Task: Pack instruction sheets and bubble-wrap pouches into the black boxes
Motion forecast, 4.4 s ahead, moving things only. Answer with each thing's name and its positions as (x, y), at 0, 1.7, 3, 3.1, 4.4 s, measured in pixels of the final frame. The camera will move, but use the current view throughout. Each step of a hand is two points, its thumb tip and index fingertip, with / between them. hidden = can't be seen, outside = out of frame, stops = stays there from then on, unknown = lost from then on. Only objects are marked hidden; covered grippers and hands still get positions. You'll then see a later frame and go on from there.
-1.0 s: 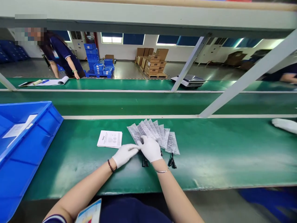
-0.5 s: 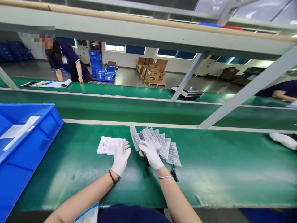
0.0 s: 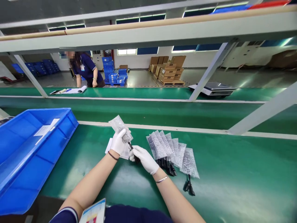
bubble-wrap pouch with black cable: (120, 128) (128, 139) (146, 145) (143, 146) (140, 142)
white instruction sheet: hidden hidden (120, 149) (120, 148) (119, 142)
left hand: (126, 129)/(125, 129) (130, 135)/(131, 132) (122, 159)/(122, 144) (119, 156)/(115, 142) (114, 139)/(115, 138)
right hand: (132, 148)/(129, 150) (139, 148)/(136, 139) (149, 139)/(144, 137) (145, 141)/(140, 138) (140, 137)/(136, 138)

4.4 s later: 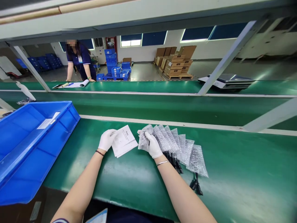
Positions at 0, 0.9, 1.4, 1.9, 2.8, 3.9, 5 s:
white instruction sheet: (122, 138) hidden hidden (112, 121) (114, 127) (112, 125) (108, 123)

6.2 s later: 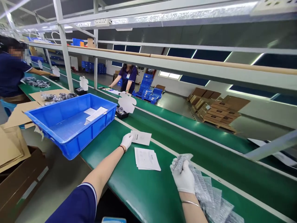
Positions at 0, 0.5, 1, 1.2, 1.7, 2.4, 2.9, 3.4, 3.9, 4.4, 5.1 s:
bubble-wrap pouch with black cable: (155, 137) (143, 117) (130, 110) (132, 112) (137, 113) (194, 136) stops
bubble-wrap pouch with black cable: (199, 185) (199, 185) (199, 185) (199, 185) (199, 185) (199, 185) (199, 185) (199, 185) (199, 185) (187, 173) (165, 161)
white instruction sheet: (141, 138) (123, 132) (129, 127) (130, 126) (135, 120) (146, 110) (154, 115) (200, 130) stops
white instruction sheet: (147, 159) (147, 159) (147, 159) (147, 159) (147, 159) (147, 159) (147, 159) (147, 157) (154, 159) (163, 157) (157, 159)
stack of white instruction sheets: (147, 159) (147, 159) (147, 159) (147, 159) (147, 159) (147, 159) (147, 159) (147, 159) (150, 160) (150, 161) (150, 166)
left hand: (133, 135)/(135, 136) (128, 130)/(128, 133) (130, 131)/(131, 133) (131, 129)/(131, 133) (128, 130)/(129, 131) (130, 131)/(128, 127) (130, 131)/(131, 129) (140, 145)/(144, 142) (144, 146)/(149, 144) (153, 155)/(154, 155) (160, 161)/(164, 170)

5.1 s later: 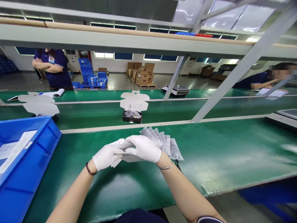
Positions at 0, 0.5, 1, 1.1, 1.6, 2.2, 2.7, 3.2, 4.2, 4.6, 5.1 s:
bubble-wrap pouch with black cable: (129, 146) (117, 133) (136, 131) (136, 131) (108, 124) (77, 117) (80, 117) (106, 116) stops
white instruction sheet: (122, 153) (117, 137) (102, 129) (102, 130) (96, 142) (96, 151) (105, 143) (89, 109) (100, 106) (109, 108) (109, 108)
stack of white instruction sheets: (122, 158) (119, 153) stops
left hand: (124, 154)/(130, 159) (111, 140)/(113, 136) (99, 133)/(100, 132) (99, 133)/(99, 132) (93, 138)/(94, 139) (90, 139)/(96, 140) (97, 136)/(98, 137) (92, 135)/(87, 134) (94, 136)/(93, 133) (101, 137)/(101, 133) (109, 142)/(112, 138)
right hand: (126, 148)/(124, 146) (120, 142)/(118, 137) (130, 136)/(133, 134) (131, 136)/(133, 135) unknown

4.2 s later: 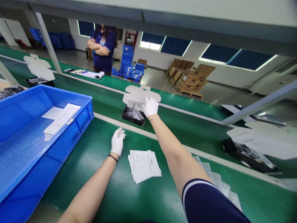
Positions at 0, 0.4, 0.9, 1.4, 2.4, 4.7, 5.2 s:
bubble-wrap pouch with black cable: (190, 169) (190, 169) (190, 169) (190, 169) (198, 172) (171, 150) (172, 152)
white instruction sheet: (136, 101) (244, 134) stops
white instruction sheet: (144, 165) (142, 162) (144, 163) (142, 160) (164, 182) (131, 130) (133, 132)
left hand: (122, 133)/(121, 128) (129, 138)/(130, 132) (138, 149)/(141, 146) (136, 156)/(135, 150) (156, 170)/(156, 172) (128, 133)/(126, 132) (128, 135)/(127, 135)
right hand: (143, 105)/(145, 100) (147, 159)/(153, 149) (155, 157)/(157, 146) (154, 157)/(157, 148) (205, 182)/(202, 182) (174, 155)/(170, 155) unknown

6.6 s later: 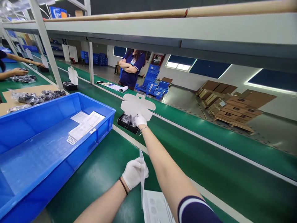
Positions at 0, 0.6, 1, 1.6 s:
bubble-wrap pouch with black cable: (134, 120) (137, 124) (144, 127) (154, 134)
white instruction sheet: (142, 177) (146, 174) (149, 152) (154, 123)
left hand: (141, 165)/(141, 166) (142, 167)/(144, 164) (141, 155)/(140, 153) (140, 157)/(139, 151)
right hand: (137, 117)/(137, 114) (138, 125)/(143, 122) (147, 128)/(149, 124) (166, 124)/(163, 122)

